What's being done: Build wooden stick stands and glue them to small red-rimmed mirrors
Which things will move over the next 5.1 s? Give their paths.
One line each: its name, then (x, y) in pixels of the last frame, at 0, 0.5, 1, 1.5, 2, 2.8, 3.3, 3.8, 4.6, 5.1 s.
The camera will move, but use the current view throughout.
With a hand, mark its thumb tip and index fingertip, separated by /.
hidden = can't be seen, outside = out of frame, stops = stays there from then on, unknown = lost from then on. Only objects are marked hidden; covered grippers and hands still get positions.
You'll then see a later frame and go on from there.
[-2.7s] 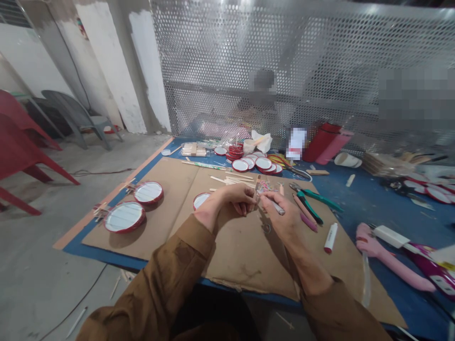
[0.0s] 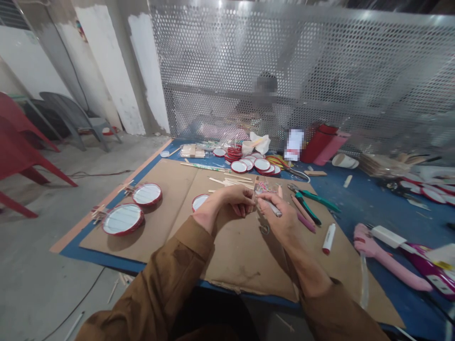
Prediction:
white marker pen: (272, 207) (272, 206) (272, 207) (272, 207) (275, 207) (274, 206) (275, 206) (286, 209) (265, 211) (266, 212)
right hand: (261, 199)/(256, 200) (261, 199)/(257, 200) (261, 200)/(257, 200) (261, 199)/(257, 199) (262, 199)/(259, 197) (262, 199)/(258, 198) (264, 198)/(260, 200) (270, 193)/(270, 197) (254, 199)/(248, 197) (253, 202)/(247, 196)

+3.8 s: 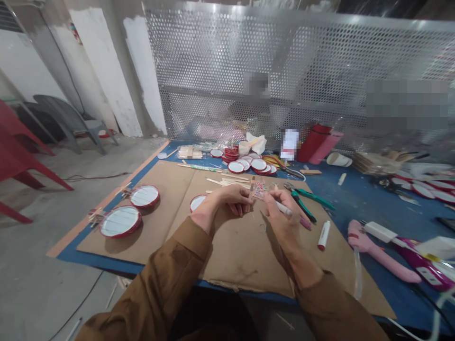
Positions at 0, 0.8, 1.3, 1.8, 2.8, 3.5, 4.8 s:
white marker pen: (282, 207) (261, 210) (262, 211) (267, 207) (258, 216) (259, 212) (260, 211)
right hand: (266, 193)/(266, 197) (250, 199)/(245, 197) (250, 202)/(244, 196) (253, 197)/(251, 205) (244, 210)/(247, 214) stops

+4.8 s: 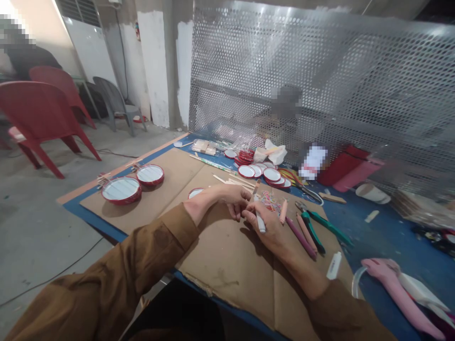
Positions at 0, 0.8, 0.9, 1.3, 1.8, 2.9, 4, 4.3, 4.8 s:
white marker pen: (259, 221) (274, 216) (276, 216) (270, 215) stops
left hand: (247, 211)/(252, 212) (255, 211)/(251, 212) (255, 211)/(252, 212) (258, 212)/(251, 211) (253, 209)/(252, 211) (257, 210)/(251, 211) stops

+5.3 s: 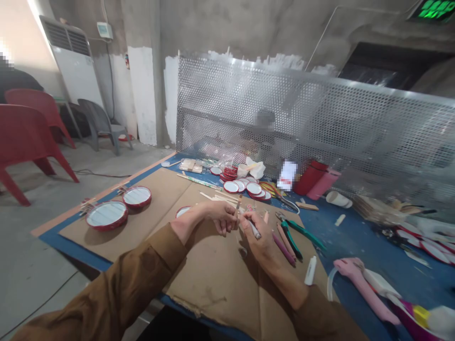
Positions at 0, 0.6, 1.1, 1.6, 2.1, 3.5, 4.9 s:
white marker pen: (253, 228) (253, 229) (253, 229) (254, 230) (253, 231) (257, 231) (261, 223)
right hand: (242, 219)/(240, 223) (241, 219)/(238, 224) (241, 219)/(239, 224) (242, 219)/(239, 225) (242, 220)/(238, 224) (247, 218)/(243, 223) (253, 212)/(250, 213)

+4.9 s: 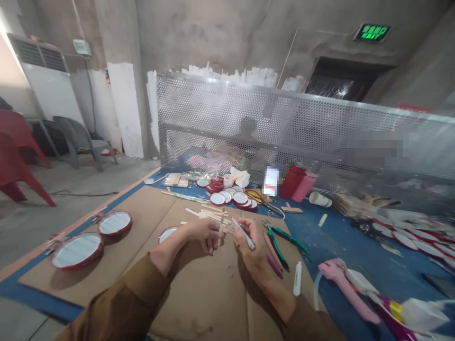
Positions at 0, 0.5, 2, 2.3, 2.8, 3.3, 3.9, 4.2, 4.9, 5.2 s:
white marker pen: (246, 237) (238, 246) stops
right hand: (237, 227)/(235, 227) (228, 236)/(226, 238) stops

